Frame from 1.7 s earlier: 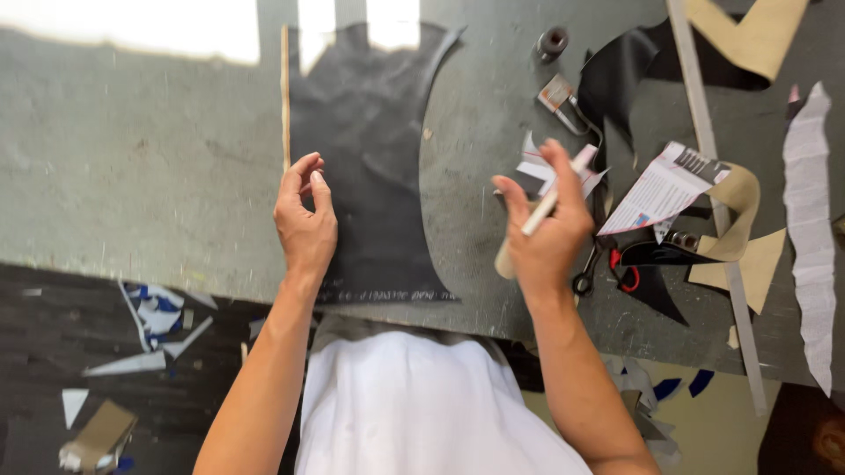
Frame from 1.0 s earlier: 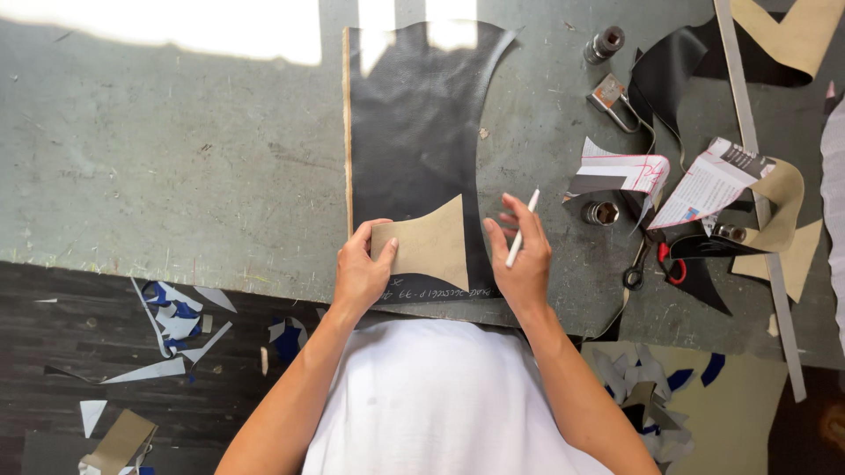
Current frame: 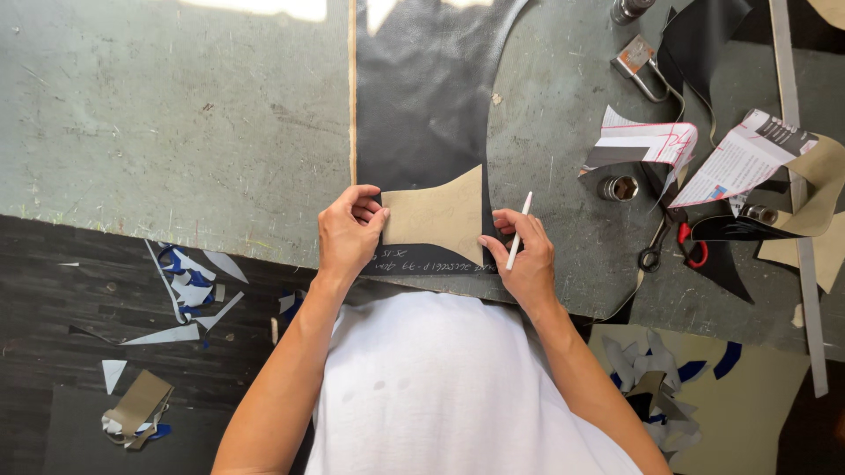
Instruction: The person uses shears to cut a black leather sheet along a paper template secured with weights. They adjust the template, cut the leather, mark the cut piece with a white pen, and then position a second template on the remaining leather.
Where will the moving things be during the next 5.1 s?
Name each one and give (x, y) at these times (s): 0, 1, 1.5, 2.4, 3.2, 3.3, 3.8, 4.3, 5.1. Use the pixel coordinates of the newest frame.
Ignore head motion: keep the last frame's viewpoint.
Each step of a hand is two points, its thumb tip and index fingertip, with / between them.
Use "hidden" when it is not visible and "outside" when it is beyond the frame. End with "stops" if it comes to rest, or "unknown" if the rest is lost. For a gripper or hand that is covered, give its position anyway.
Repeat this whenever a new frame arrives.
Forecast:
beige flared leather piece: (438, 216) (431, 217) (431, 215) (430, 214) (428, 217) (429, 215) (430, 217) (431, 215) (499, 194)
white pen: (519, 231) (511, 227) (512, 226) (536, 229) (621, 209) (625, 206) (628, 206) (629, 206) (698, 142)
hourglass paper template with red lines: (647, 142) (647, 142) (647, 142) (647, 142) (647, 142) (647, 142) (647, 142) (647, 142) (684, 138)
left hand: (387, 209)/(379, 188) (382, 202)/(372, 181) (381, 203)/(372, 182) (380, 206)/(371, 184) (376, 210)/(372, 188) (377, 210)/(371, 185) (381, 208)/(374, 183) (383, 208)/(375, 183) (480, 158)/(481, 145)
right hand: (481, 240)/(494, 214) (464, 244)/(488, 212) (466, 242)/(489, 210) (498, 230)/(516, 207) (591, 182)/(636, 160) (591, 182)/(635, 161) (592, 184)/(638, 162) (591, 183)/(639, 161) (650, 151)/(695, 104)

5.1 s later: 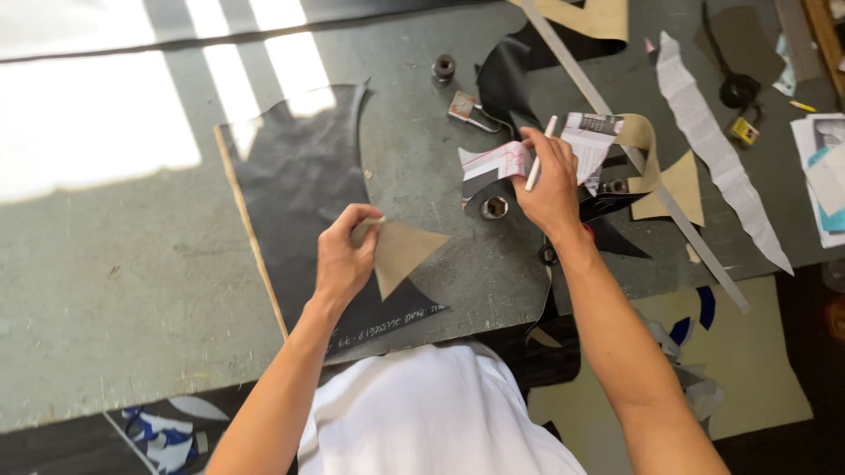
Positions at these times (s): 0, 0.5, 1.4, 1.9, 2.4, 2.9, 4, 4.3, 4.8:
black leather sheet: (310, 218) (285, 232) (339, 197) (330, 192) stops
beige flared leather piece: (400, 249) (434, 188) stops
white pen: (541, 153) (621, 179) (530, 213) (451, 239) (447, 237) (488, 241) (496, 202) (495, 227) (494, 224)
hourglass paper template with red lines: (502, 161) (571, 204) (490, 251) (403, 263) (382, 269) (389, 269) (405, 264) (394, 262) (394, 265)
left hand: (377, 224)/(375, 214) (346, 243)/(302, 198) (340, 292)/(363, 221) (333, 277)/(364, 252) (331, 298)/(300, 271) (330, 297)/(316, 278) (368, 305)/(362, 276) (329, 291)/(308, 274) (334, 301)/(323, 277)
right hand: (512, 171)/(524, 127) (591, 181)/(591, 158) (500, 222)/(493, 193) (436, 253)/(424, 224) (424, 278)/(422, 224) (450, 256)/(467, 226) (456, 219)/(461, 211) (459, 234)/(466, 228) (455, 235)/(463, 226)

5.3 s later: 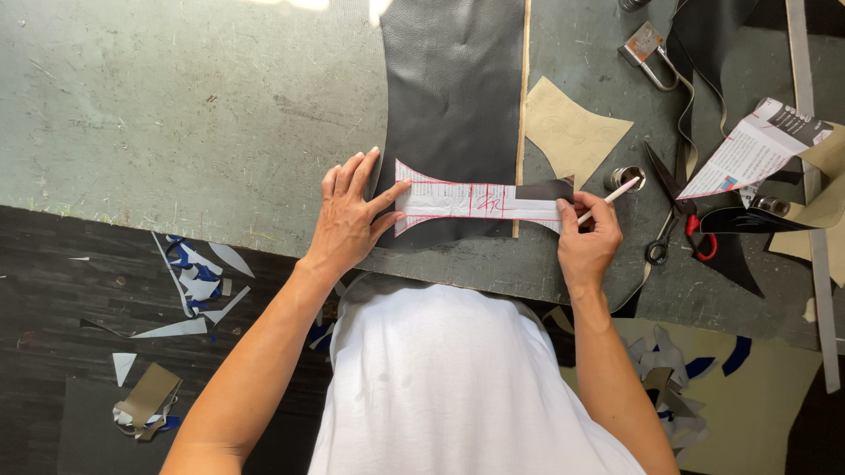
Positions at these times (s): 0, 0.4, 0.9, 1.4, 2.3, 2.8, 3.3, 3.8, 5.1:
white pen: (609, 199) (608, 201) (608, 200) (610, 197) (612, 197) (611, 197) (611, 198) (613, 197) (669, 222)
right hand: (560, 196)/(572, 189) (560, 196)/(572, 189) (559, 194)/(573, 187) (560, 192)/(574, 185) (565, 190)/(578, 182) (564, 189)/(577, 181) (565, 188)/(576, 181) (565, 187)/(577, 180) (617, 198)/(640, 182)

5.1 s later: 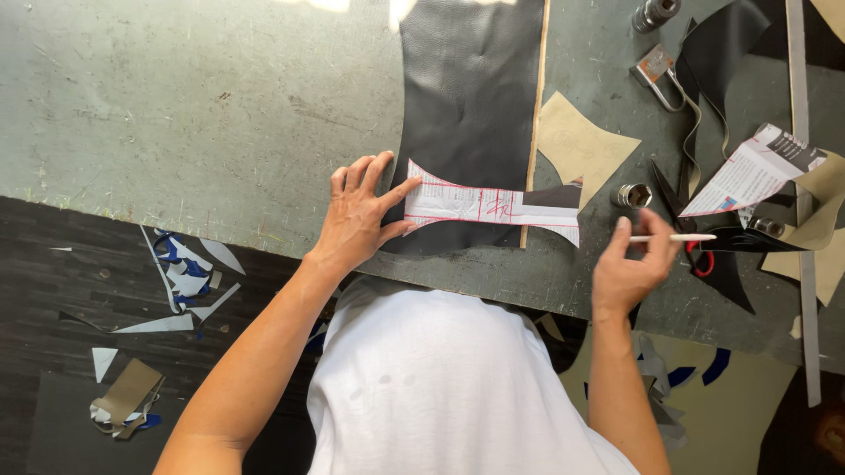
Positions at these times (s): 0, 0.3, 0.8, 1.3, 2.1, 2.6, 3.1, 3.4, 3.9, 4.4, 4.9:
white pen: (671, 237) (669, 208) (497, 169) (541, 183) (694, 1) (452, 182) (559, 145) (530, 178) (528, 195) stops
hourglass paper template with red lines: (491, 206) (492, 205) (494, 206) (490, 208) (483, 210) (527, 214) (490, 204) (488, 205) (488, 212) stops
short chrome socket weight: (635, 197) (636, 196) (461, 193) (487, 208) stops
tall dark socket weight: (655, 12) (655, 12) (655, 12) (655, 12) (658, 16) (429, 195) (424, 200) stops
right hand: (620, 212)/(644, 198) (615, 193)/(651, 171) (459, 210)/(466, 175) (496, 232)/(514, 169) outside (439, 213)/(425, 176) (551, 137)/(524, 131) (513, 171)/(502, 167) (514, 195)/(505, 191) (515, 198)/(508, 191) (512, 191)/(505, 185)

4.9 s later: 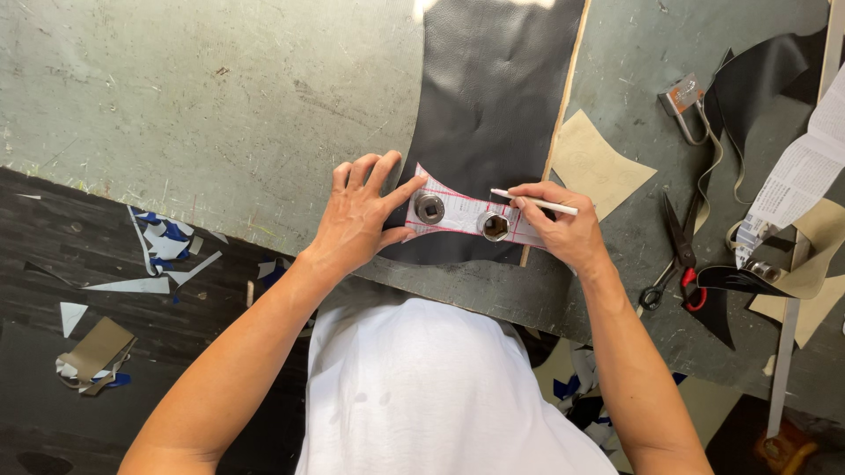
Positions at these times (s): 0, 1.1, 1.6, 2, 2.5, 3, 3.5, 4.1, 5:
white pen: (535, 201) (513, 258) (508, 258) (610, 296) (816, 361) outside outside (523, 330) (397, 376)
long metal ruler: (813, 191) (813, 191) (813, 191) (813, 191) (800, 151) outside outside (541, 153) (392, 185)
left hand: (407, 237)/(425, 180) (407, 231)/(423, 176) (401, 229)/(417, 174) (389, 224)/(408, 170) (373, 217)/(391, 161) (375, 216)/(393, 158) (376, 215)/(395, 158) (382, 209)/(395, 160) (394, 230)/(415, 132)
right hand: (518, 201)/(511, 193) (498, 251)/(492, 238) (492, 255)/(488, 241) (593, 270)/(581, 250) (754, 332)/(786, 336) outside (819, 383)/(818, 377) (506, 355)/(492, 348) (369, 354)/(365, 362)

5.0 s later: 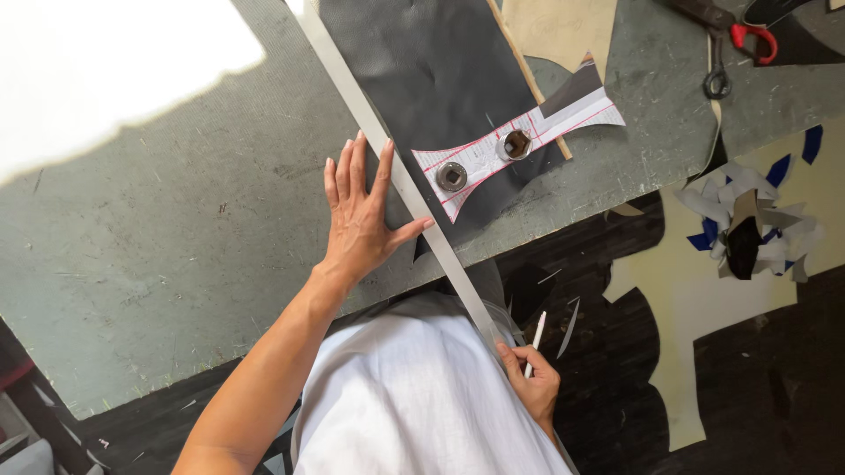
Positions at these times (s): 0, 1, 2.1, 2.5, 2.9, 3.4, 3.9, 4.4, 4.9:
white pen: (536, 343) (542, 346) (541, 347) (543, 348) (541, 349) (542, 350) (542, 351) (540, 352) (520, 273)
long metal ruler: (407, 191) (413, 195) (413, 199) stops
right hand: (498, 341)/(500, 350) (504, 346)/(506, 351) (504, 348)/(507, 351) (505, 349)/(508, 354) (505, 352)/(506, 357) (506, 354)/(506, 358) (506, 355)/(508, 358) (507, 355)/(509, 358) (518, 291)/(524, 262)

